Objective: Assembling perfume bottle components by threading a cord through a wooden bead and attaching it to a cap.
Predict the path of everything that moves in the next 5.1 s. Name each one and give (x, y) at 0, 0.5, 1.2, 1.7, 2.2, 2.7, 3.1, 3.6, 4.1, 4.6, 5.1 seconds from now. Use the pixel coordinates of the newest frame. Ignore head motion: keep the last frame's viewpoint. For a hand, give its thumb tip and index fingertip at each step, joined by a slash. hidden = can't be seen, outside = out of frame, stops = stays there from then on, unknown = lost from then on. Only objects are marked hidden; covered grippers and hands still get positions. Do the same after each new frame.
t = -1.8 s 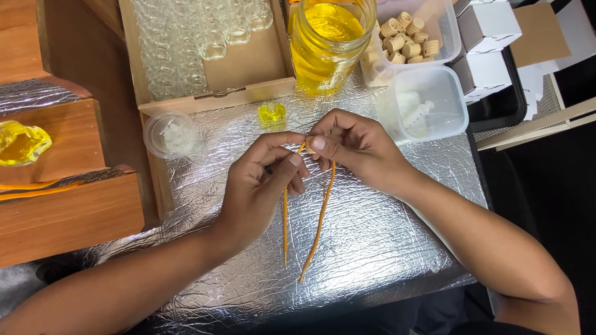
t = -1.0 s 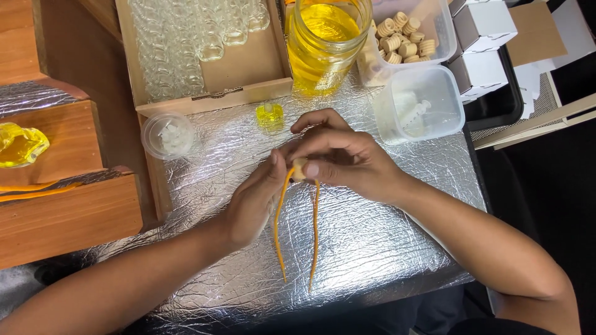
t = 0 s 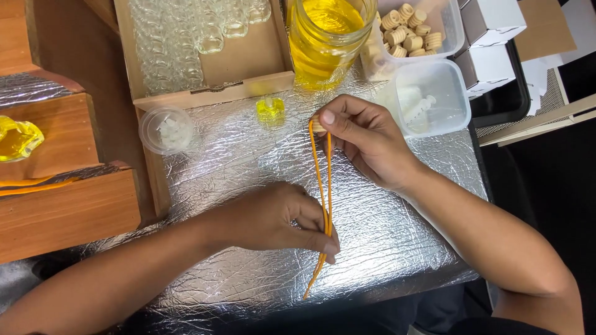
ribbed wooden bottle cap: (319, 125) (319, 123) (310, 141) (315, 138) (311, 147) (319, 122) (340, 180) (327, 137) (328, 113) (324, 110) (324, 111)
orange cord: (325, 200) (324, 200) (332, 183) (334, 184) (328, 180) (297, 174) (312, 212) (298, 170) (296, 150) (325, 184) (326, 189)
left hand: (335, 252)/(328, 256) (327, 276)/(306, 270) (299, 149)/(299, 129) (298, 154)/(307, 133) (285, 147)/(295, 120) (300, 159)/(322, 129) (329, 197)/(344, 203) (300, 153)/(321, 149) (292, 148)/(315, 140) (332, 218)/(322, 232) (330, 246)/(327, 249)
right hand: (325, 114)/(315, 121) (326, 118)/(320, 123) (314, 132)/(308, 140) (315, 129)/(310, 137) (313, 137)/(301, 140) (328, 119)/(314, 121) (324, 113)/(317, 128) (332, 105)/(305, 121) (330, 118)/(313, 100) (327, 114)/(316, 105) (328, 112)/(316, 107)

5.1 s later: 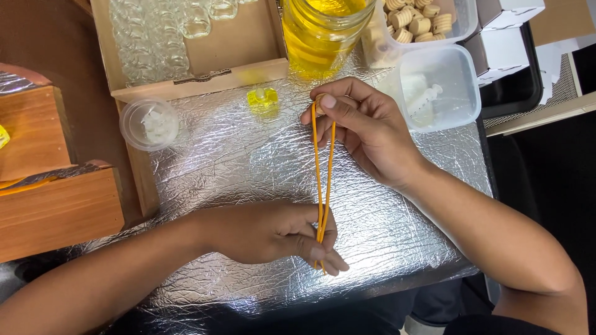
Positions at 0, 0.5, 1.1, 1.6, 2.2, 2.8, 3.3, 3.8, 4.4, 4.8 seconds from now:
ribbed wooden bottle cap: (321, 104) (320, 104) (311, 120) (305, 128) (306, 129) (308, 127) (312, 128) (303, 147) (312, 122) (310, 119)
orange cord: (323, 191) (323, 193) (281, 167) (283, 188) (278, 190) (276, 191) (288, 175) (282, 190) (310, 174) (314, 178)
left hand: (326, 252)/(324, 254) (329, 263)/(319, 259) (271, 132)/(285, 139) (289, 144)/(294, 128) (289, 146)/(298, 124) (289, 146)/(299, 122) (284, 147)/(311, 147) (284, 149)/(319, 146) (312, 176)/(325, 181) (321, 198)/(330, 200)
right hand: (326, 106)/(313, 100) (325, 108)/(314, 101) (314, 125)/(298, 110) (308, 136)/(296, 117) (308, 136)/(298, 117) (310, 135)/(299, 116) (318, 137)/(305, 116) (309, 155)/(294, 137) (318, 129)/(305, 113) (316, 125)/(306, 111)

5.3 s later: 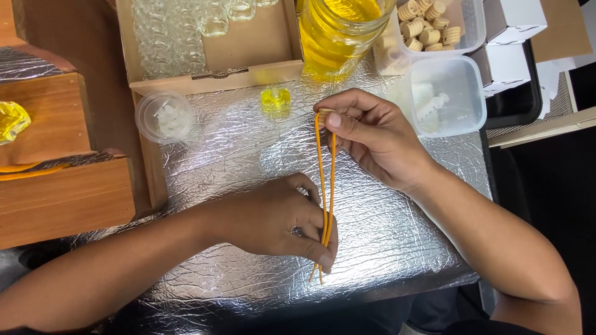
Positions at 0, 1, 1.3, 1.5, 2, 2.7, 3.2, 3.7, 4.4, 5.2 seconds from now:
ribbed wooden bottle cap: (324, 117) (330, 112) (332, 110) (337, 104) (334, 110) (326, 122) (328, 119) (328, 117) (324, 115) (322, 117)
orange cord: (328, 191) (311, 178) (311, 178) (314, 177) (327, 164) (325, 168) (328, 174) (329, 168) (326, 170) (321, 169)
small glass bottle of yellow perfume: (275, 100) (275, 100) (276, 97) (298, 125) (310, 141) (313, 138) (316, 138) (316, 140) (306, 131) (301, 131)
left hand: (332, 267)/(328, 264) (270, 147)/(293, 121) (285, 145)/(293, 111) (299, 161)/(309, 149) (308, 171)/(313, 164) (313, 153)/(309, 131) (311, 151)/(307, 121) (308, 143)/(308, 126) (301, 140)/(306, 123) (304, 146)/(295, 118)
right hand: (330, 124)/(321, 108) (334, 121)/(326, 104) (334, 117)/(330, 102) (335, 111)/(333, 101) (332, 119)/(328, 103) (326, 135)/(323, 110) (325, 127)/(326, 107) (324, 127)/(324, 104) (332, 117)/(320, 96) (324, 123)/(320, 102)

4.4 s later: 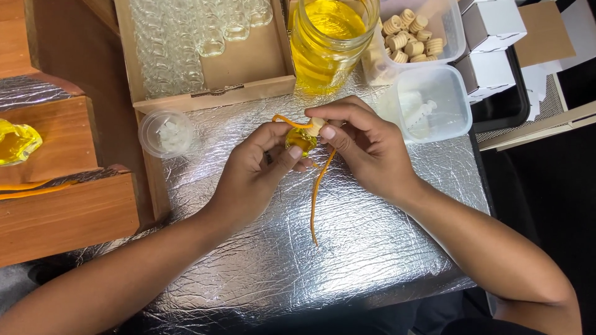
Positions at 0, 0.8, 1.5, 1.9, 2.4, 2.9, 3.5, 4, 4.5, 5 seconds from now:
ribbed wooden bottle cap: (317, 126) (315, 127) (313, 130) (310, 131) (311, 131) (314, 130) (314, 138) (319, 142) (322, 149) (320, 151)
orange cord: (320, 177) (316, 177) (315, 181) (312, 181) (312, 180) (313, 178) (314, 183) (308, 190) (312, 191) (317, 190)
small glass bottle of yellow perfume: (301, 140) (296, 141) (298, 145) (295, 139) (294, 144) (298, 142) (302, 153) (308, 161) (313, 165) (313, 168)
left hand: (296, 150)/(301, 133) (300, 155)/(290, 129) (305, 158)/(303, 134) (282, 138)/(294, 132) (301, 152)/(304, 136) (303, 159)/(294, 127) (297, 154)/(308, 146) (294, 151)/(306, 151) (311, 173)/(321, 162) (317, 185)/(320, 153)
right hand: (324, 126)/(312, 107) (316, 132)/(313, 114) (315, 132)/(314, 116) (317, 141)/(316, 121) (319, 141)/(312, 121) (320, 139)/(316, 121) (315, 148)/(305, 129) (322, 141)/(308, 138) (324, 151)/(310, 143) (321, 157)/(312, 145)

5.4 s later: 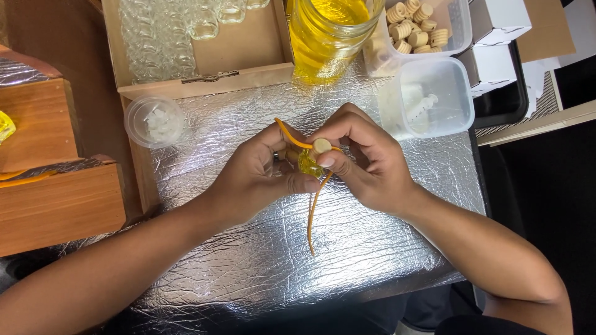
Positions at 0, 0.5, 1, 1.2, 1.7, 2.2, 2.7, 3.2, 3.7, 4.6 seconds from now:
ribbed wooden bottle cap: (321, 148) (326, 138) (311, 142) (316, 138) (316, 117) (309, 117) stops
orange cord: (319, 188) (322, 186) (311, 187) (316, 194) (323, 170) (312, 163) (301, 158) (288, 169) (310, 130) (303, 155)
small glass bottle of yellow perfume: (310, 163) (313, 155) (296, 150) (298, 149) (304, 121) stops
left hand: (318, 184)/(315, 146) (311, 168)/(318, 156) (284, 148)/(312, 148) (289, 149)/(308, 147) (287, 149)/(295, 130) (315, 226)/(316, 237) (299, 198)/(315, 205) (274, 147)/(304, 135) (273, 131)/(278, 114) (303, 168)/(301, 176)
right hand: (320, 155)/(310, 139) (320, 146)/(320, 134) (305, 167)/(310, 106) (306, 159)/(310, 136) (308, 137)/(318, 122) (329, 121)/(329, 116) (304, 160)/(311, 164) (303, 166)/(308, 168) (347, 144)/(352, 140) (311, 156)/(299, 151)

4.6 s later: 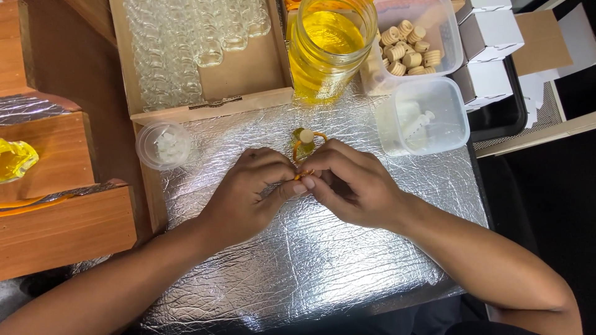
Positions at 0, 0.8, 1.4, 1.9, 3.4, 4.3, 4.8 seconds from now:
left hand: (302, 186)/(299, 194) (303, 190)/(302, 185) (301, 185)/(301, 185) (297, 179)/(301, 172) (299, 182)/(304, 186) (292, 180)/(304, 185) (296, 180)/(304, 177)
right hand: (308, 175)/(297, 171) (305, 175)/(295, 173) (303, 179)/(300, 177) (308, 175)/(301, 168) (324, 160)/(302, 153) (310, 166)/(306, 171) (310, 166)/(308, 170)

